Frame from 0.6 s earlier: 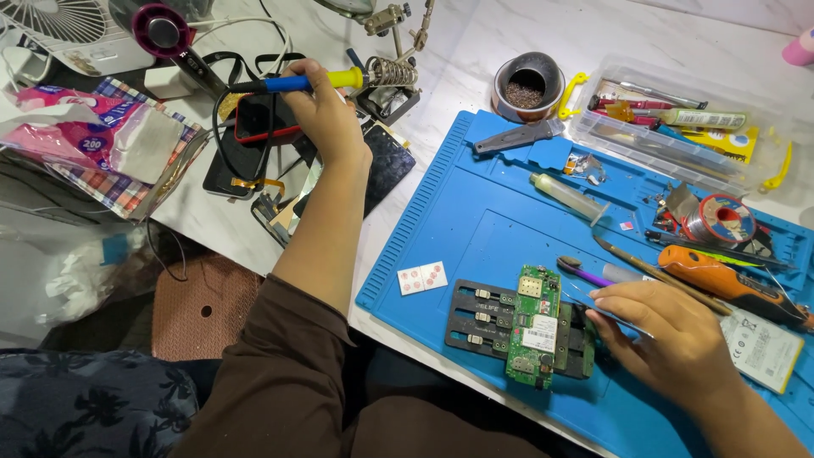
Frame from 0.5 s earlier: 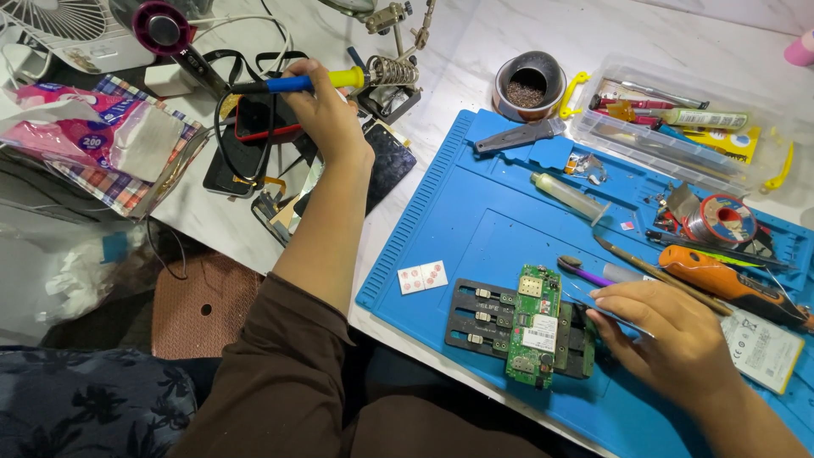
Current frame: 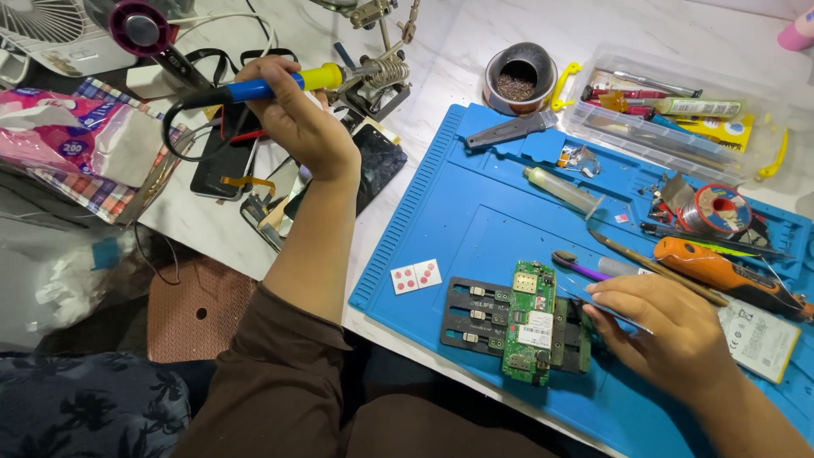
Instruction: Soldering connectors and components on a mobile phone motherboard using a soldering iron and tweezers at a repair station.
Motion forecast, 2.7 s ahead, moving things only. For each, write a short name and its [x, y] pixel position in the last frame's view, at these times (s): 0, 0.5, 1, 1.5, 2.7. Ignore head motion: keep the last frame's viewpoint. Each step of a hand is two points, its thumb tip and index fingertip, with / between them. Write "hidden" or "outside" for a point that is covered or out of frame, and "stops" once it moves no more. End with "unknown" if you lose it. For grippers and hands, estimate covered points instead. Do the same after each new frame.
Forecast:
blue and yellow soldering iron: [290, 84] [396, 111] [499, 178] [505, 181] [489, 161]
metal tweezers: [610, 313] [618, 309] [618, 306] [622, 302] [633, 279]
left hand: [270, 74]/[290, 75] [390, 103]/[405, 103] [505, 168]/[511, 176] [520, 180]/[518, 186] [499, 156]/[500, 163]
right hand: [587, 311]/[593, 297] [591, 305]/[598, 293] [592, 309]/[599, 298] [592, 302]/[599, 291] [614, 275]/[622, 265]

